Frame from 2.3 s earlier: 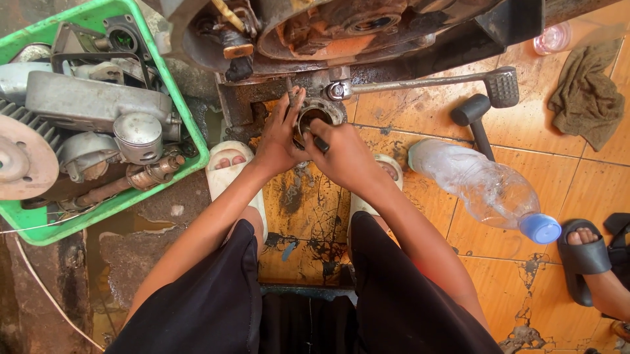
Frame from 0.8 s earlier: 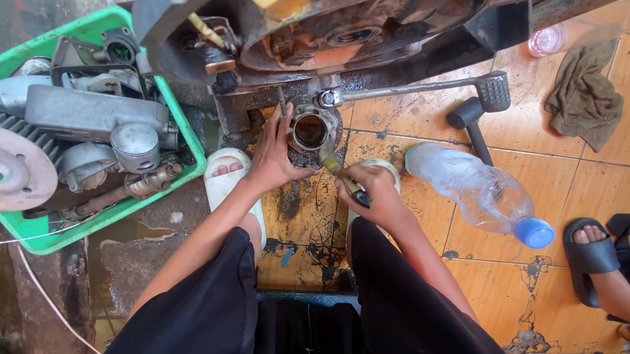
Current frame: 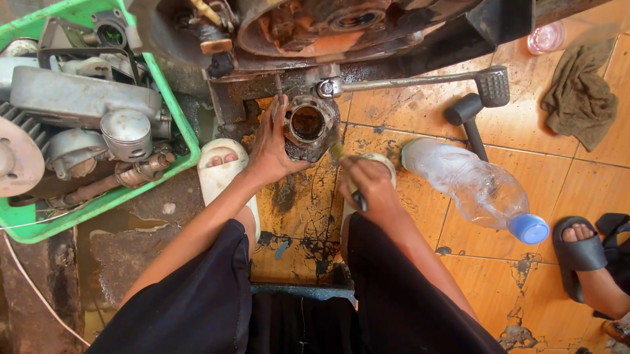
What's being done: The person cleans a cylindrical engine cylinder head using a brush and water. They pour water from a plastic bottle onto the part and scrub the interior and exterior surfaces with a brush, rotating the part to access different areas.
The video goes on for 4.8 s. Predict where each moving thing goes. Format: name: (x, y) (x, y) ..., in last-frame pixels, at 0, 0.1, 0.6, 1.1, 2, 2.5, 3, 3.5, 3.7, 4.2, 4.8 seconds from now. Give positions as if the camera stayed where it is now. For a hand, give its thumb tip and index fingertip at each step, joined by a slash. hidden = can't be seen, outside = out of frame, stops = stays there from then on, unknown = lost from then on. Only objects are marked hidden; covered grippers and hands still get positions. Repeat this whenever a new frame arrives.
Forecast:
yellow paintbrush with black-tipped handle: (346, 175) (328, 188) (359, 187) (355, 168) (371, 131) (365, 152) (363, 172) (359, 180) (360, 172) (366, 172) (373, 153)
left hand: (314, 167)/(286, 98) (310, 162)/(283, 97) (314, 162)/(285, 98) (314, 164)/(283, 97) (313, 166)/(282, 99) (316, 150)/(296, 95) (321, 139)/(321, 113) (328, 131)/(316, 111) (315, 148)/(328, 126) (318, 142)/(312, 116) (319, 136)/(297, 106)
right hand: (339, 181)/(339, 167) (323, 196)/(320, 189) (340, 190)/(344, 176) (348, 172)/(344, 166) (378, 131)/(374, 125) (360, 151)/(353, 145) (370, 173)/(362, 164) (357, 178)/(351, 172) (358, 171)/(351, 165) (363, 177)/(357, 167) (378, 154)/(368, 149)

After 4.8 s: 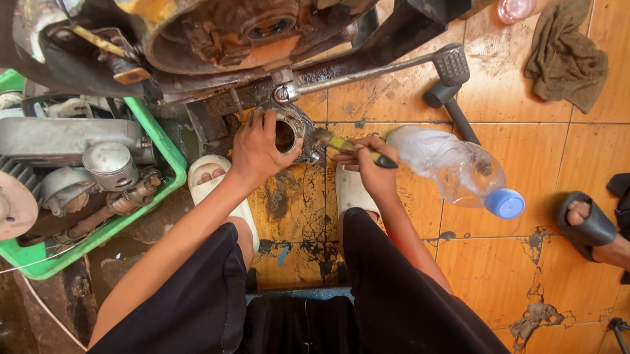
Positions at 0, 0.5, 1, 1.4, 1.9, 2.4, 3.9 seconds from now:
yellow paintbrush with black-tipped handle: (352, 148) (353, 148) (352, 149) (334, 177) (331, 182) (336, 173) (272, 162)
left hand: (300, 139)/(274, 113) (301, 139)/(290, 120) (299, 154)/(290, 122) (301, 146)/(289, 119) (307, 137)/(289, 120) (278, 129)/(275, 109) (221, 122)/(254, 115)
right hand: (357, 149)/(348, 145) (355, 147)/(345, 143) (356, 146)/(347, 146) (332, 173)/(325, 173) (327, 185)/(321, 182) (329, 174)/(320, 168) (250, 160)/(251, 160)

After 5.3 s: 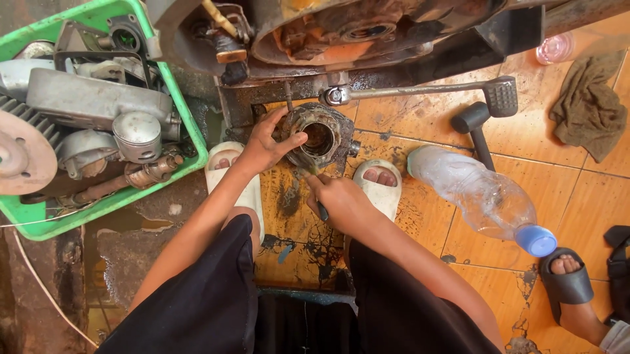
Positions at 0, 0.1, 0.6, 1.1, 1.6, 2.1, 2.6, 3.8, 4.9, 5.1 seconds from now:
finned metal engine cylinder: (320, 139) (320, 138) (323, 137) (323, 139) (321, 138) (322, 139) (322, 146) (324, 144) (320, 128) (322, 125)
yellow paintbrush with black-tipped handle: (315, 190) (322, 188) (361, 184) (380, 177) (380, 163) (374, 164) (385, 172) (387, 153) (381, 171) (356, 175)
left hand: (299, 137)/(288, 107) (305, 136)/(294, 104) (328, 166)/(329, 109) (335, 154)/(328, 110) (330, 156)/(324, 114) (331, 153)/(322, 114) (331, 164)/(317, 121) (328, 159)/(314, 123) (315, 111)/(301, 100) (315, 106)/(301, 95)
right hand: (316, 195)/(311, 188) (319, 188)/(313, 185) (352, 182)/(347, 179) (374, 178)/(368, 172) (382, 162)/(372, 160) (366, 164)/(359, 161) (390, 172)/(382, 164) (396, 158)/(390, 146) (376, 168)/(365, 163) (356, 172)/(346, 159)

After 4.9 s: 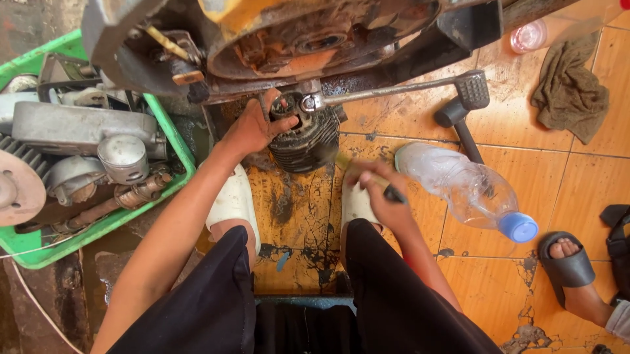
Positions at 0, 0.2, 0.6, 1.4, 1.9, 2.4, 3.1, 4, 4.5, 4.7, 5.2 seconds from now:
yellow paintbrush with black-tipped handle: (362, 173) (339, 179) (348, 173) (349, 168) (356, 158) (371, 158) (341, 175) (335, 174) (342, 174) (378, 143) (376, 147)
left hand: (296, 119)/(283, 109) (294, 114)/(282, 104) (294, 113)/(282, 103) (301, 110)/(299, 80) (305, 111)/(302, 89) (307, 106)/(306, 101) (307, 103)/(300, 81) (300, 104)/(301, 89) (308, 109)/(305, 89) (308, 107)/(305, 93) (292, 103)/(289, 88)
right hand: (357, 170)/(347, 166) (338, 175)/(328, 164) (341, 171)/(333, 157) (345, 169)/(338, 152) (355, 160)/(345, 150) (366, 162)/(357, 150) (337, 174)/(327, 169) (330, 172)/(322, 171) (337, 177)/(329, 171) (376, 146)/(369, 138) (369, 154)/(363, 142)

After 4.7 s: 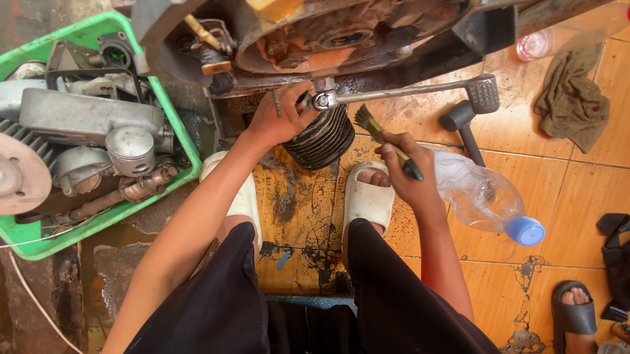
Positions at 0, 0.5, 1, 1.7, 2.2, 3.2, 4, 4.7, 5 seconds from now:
yellow paintbrush with black-tipped handle: (388, 144) (386, 148) (374, 142) (335, 189) (375, 165) (368, 176) (347, 188) (380, 148) (384, 166)
left hand: (317, 106)/(314, 92) (301, 101)/(298, 86) (292, 102)/(294, 100) (298, 101)/(297, 91) (304, 100)/(299, 94) (306, 100)/(305, 101) (302, 103)/(302, 102) (304, 108)/(303, 102) (298, 113)/(302, 104)
right hand: (386, 147)/(379, 138) (378, 154)/(373, 142) (369, 146)/(361, 140) (335, 198)/(328, 193) (375, 167)/(367, 162) (366, 170)/(355, 169) (346, 194)/(340, 187) (371, 153)/(365, 144) (382, 167)/(369, 162)

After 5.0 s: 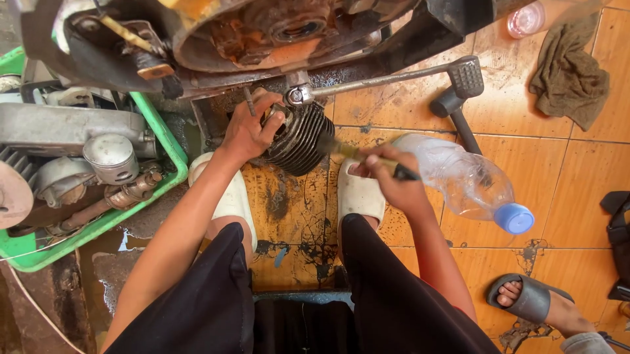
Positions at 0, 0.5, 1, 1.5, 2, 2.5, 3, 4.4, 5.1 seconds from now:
finned metal engine cylinder: (298, 138) (290, 136) (293, 142) (291, 147) (280, 152) (274, 155) (274, 157) (270, 155) (275, 154)
yellow paintbrush with black-tipped handle: (368, 158) (365, 146) (346, 142) (343, 161) (331, 175) (344, 156) (338, 169) (340, 159) (328, 176)
left hand: (279, 109)/(282, 99) (263, 109)/(271, 102) (267, 121)/(276, 110) (264, 128)/(268, 120) (261, 123)/(260, 122) (260, 122)/(262, 119) (268, 122)/(269, 116) stops
right hand: (365, 160)/(353, 155) (371, 148)/(360, 136) (346, 144)/(340, 131) (343, 164)/(337, 155) (328, 182)/(323, 176) (344, 160)/(335, 154) (345, 164)/(335, 165) (351, 141)/(347, 155) (332, 168)/(334, 182)

